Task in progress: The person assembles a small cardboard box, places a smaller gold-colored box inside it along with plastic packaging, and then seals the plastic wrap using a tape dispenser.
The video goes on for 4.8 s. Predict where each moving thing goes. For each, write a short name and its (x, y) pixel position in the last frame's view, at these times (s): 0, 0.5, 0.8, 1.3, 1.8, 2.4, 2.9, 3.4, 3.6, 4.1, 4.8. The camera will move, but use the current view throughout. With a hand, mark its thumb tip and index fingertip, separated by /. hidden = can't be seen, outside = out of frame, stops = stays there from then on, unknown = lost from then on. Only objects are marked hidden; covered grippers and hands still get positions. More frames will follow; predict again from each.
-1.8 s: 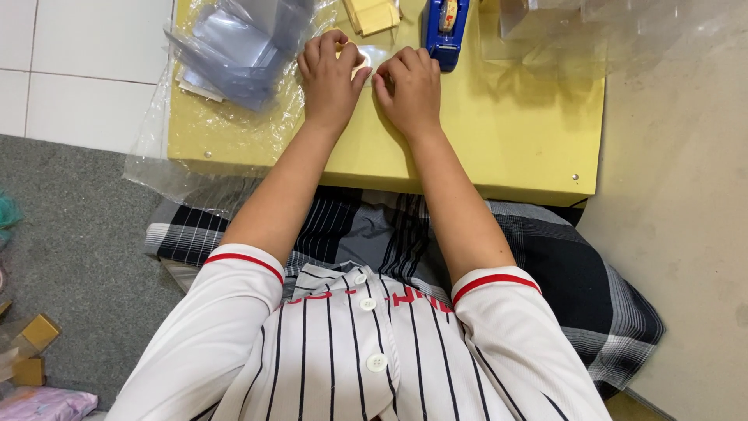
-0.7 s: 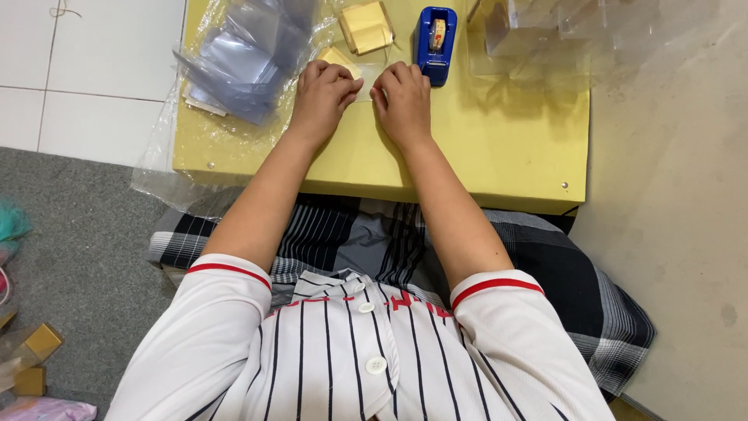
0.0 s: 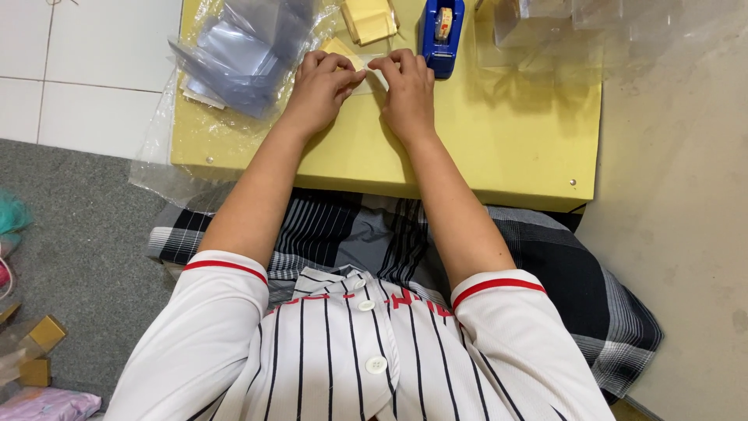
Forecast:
clear plastic box sheet: (367, 77) (372, 75) (376, 75) (386, 73) (383, 73) (385, 69) (386, 68) (383, 71) (382, 77) (379, 77) (384, 63)
left hand: (355, 84)/(365, 75) (353, 87)/(364, 75) (355, 83)/(358, 80) (368, 83)/(388, 50) (378, 79)/(393, 47) (381, 84)/(394, 50) (384, 80)/(392, 48) (371, 87)/(385, 55) (376, 92)/(380, 61) (379, 90)/(379, 50) (379, 82)/(380, 70)
right hand: (401, 89)/(373, 67) (385, 72)/(388, 63) (417, 83)/(402, 54) (416, 83)/(402, 57) (392, 85)/(381, 76) (388, 85)/(382, 72) (387, 83)/(384, 71) (387, 87)/(381, 70) (389, 87)/(381, 68) (393, 83)/(387, 69) (395, 70)/(407, 63)

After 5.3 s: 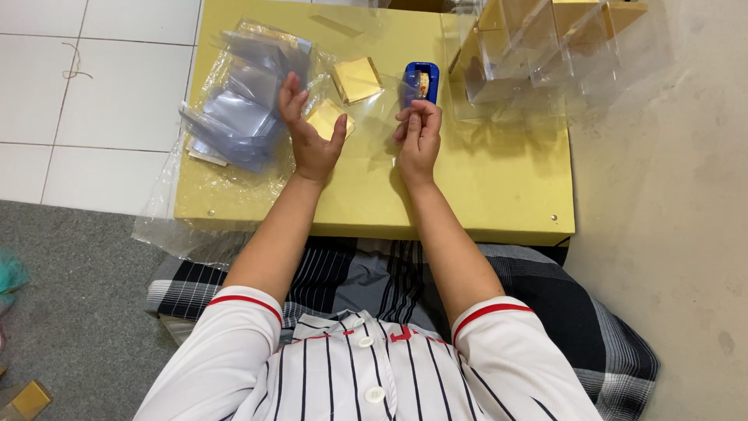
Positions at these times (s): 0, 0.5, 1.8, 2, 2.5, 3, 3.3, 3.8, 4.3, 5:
left hand: (341, 114)/(307, 94) (349, 126)/(340, 90) (372, 133)/(350, 93) (372, 133)/(351, 102) (369, 131)/(344, 120) (375, 141)/(354, 131) (376, 141)/(354, 133) (376, 141)/(356, 135) (366, 133)/(350, 132) (374, 145)/(365, 125)
right hand: (416, 115)/(412, 107) (394, 118)/(415, 101) (393, 122)/(396, 122) (390, 122)/(396, 101) (375, 122)/(396, 91) (389, 128)/(384, 96) (380, 131)/(371, 119) (400, 121)/(392, 127) (390, 123)/(385, 120) (391, 121)/(397, 122)

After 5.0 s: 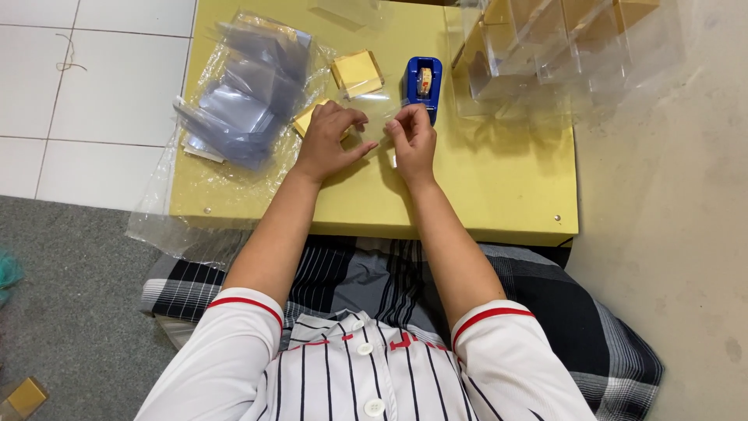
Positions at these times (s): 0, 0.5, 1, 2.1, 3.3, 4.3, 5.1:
left hand: (375, 143)/(367, 122) (370, 132)/(351, 112) (371, 133)/(350, 120) (362, 138)/(351, 124) (364, 138)/(354, 123) (365, 141)/(353, 127) (372, 140)/(371, 138)
right hand: (393, 118)/(399, 119) (395, 117)/(399, 118) (400, 127)/(402, 129) (384, 114)/(390, 125) (381, 123)/(380, 116) (371, 133)/(371, 119) (374, 136)/(393, 133)

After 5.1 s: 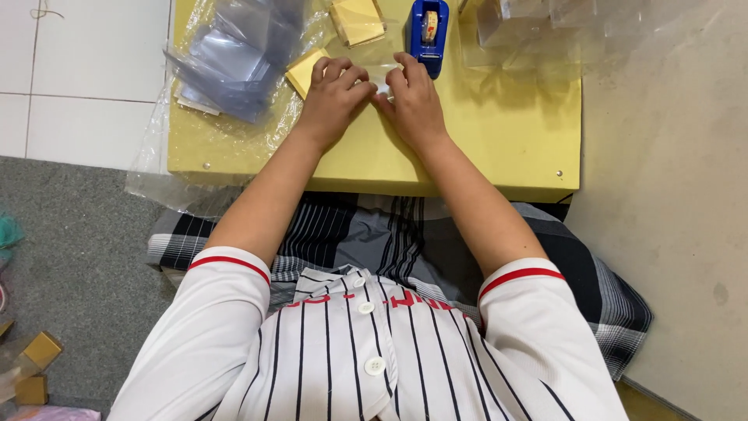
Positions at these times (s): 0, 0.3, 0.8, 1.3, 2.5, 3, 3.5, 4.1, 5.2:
left hand: (372, 93)/(371, 90) (375, 100)/(376, 95) (375, 98)/(368, 103) (367, 99)/(360, 102) (357, 111)/(362, 109) stops
right hand: (374, 88)/(394, 85) (388, 102)/(382, 97) (376, 102)/(386, 108) (384, 97)/(397, 107) (384, 101)/(377, 105) (388, 97)/(390, 106) (394, 93)/(400, 104) (400, 94)/(401, 105) (401, 93)/(401, 103)

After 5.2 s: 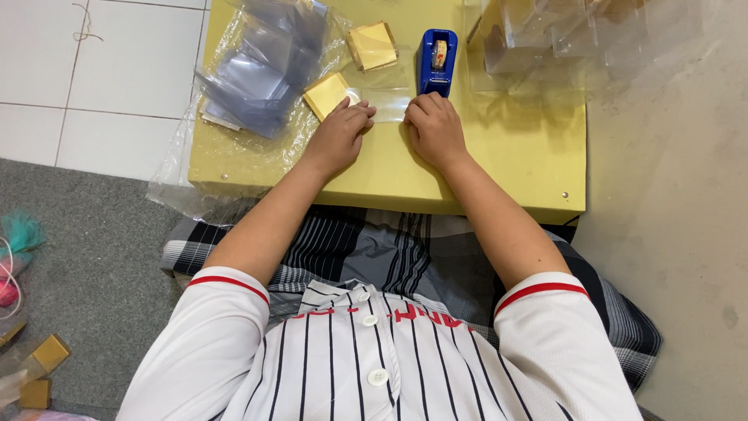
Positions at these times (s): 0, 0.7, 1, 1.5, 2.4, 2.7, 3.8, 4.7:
left hand: (365, 130)/(371, 128) (366, 129)/(370, 127) (367, 128)/(370, 127) (377, 127)/(372, 119) (349, 110)/(363, 108) (344, 99)/(349, 110) (350, 113)/(351, 115) (360, 106)/(342, 69)
right hand: (412, 113)/(412, 121) (415, 111)/(416, 121) (415, 112)/(416, 120) (404, 117)/(396, 96) (424, 97)/(420, 74) (409, 80)/(433, 47) (434, 89)/(413, 76) (415, 87)/(414, 76)

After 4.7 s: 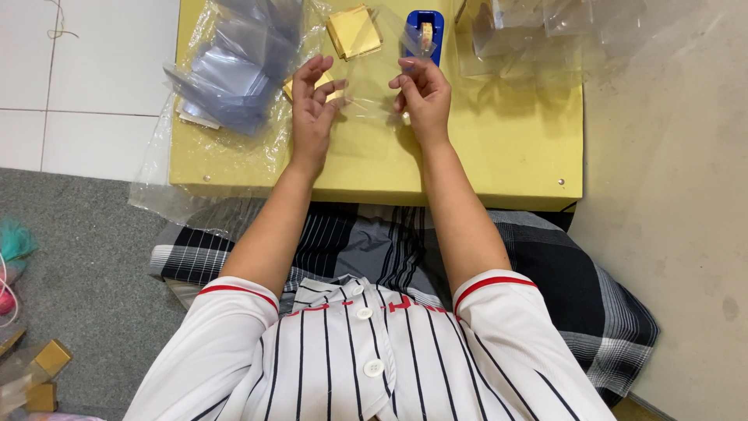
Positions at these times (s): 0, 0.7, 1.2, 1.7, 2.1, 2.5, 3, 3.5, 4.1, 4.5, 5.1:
clear plastic box sheet: (369, 89) (379, 96) (373, 94) (374, 89) (374, 90) (374, 103) (378, 101) (382, 99) (381, 110) (379, 118) (376, 128)
left hand: (343, 99)/(321, 60) (349, 77)/(347, 51) (359, 87)/(327, 44) (361, 93)/(340, 46) (332, 81)/(356, 66) (361, 91)/(365, 82) (363, 93)/(362, 87) (367, 97)/(364, 91) (360, 93)/(362, 89) stops
right hand: (401, 76)/(400, 63) (402, 71)/(423, 39) (396, 77)/(411, 42) (391, 81)/(415, 53) (392, 82)/(398, 65) (388, 84)/(383, 83) (389, 82)/(384, 83) (395, 85)/(390, 81) (395, 85)/(389, 86) stops

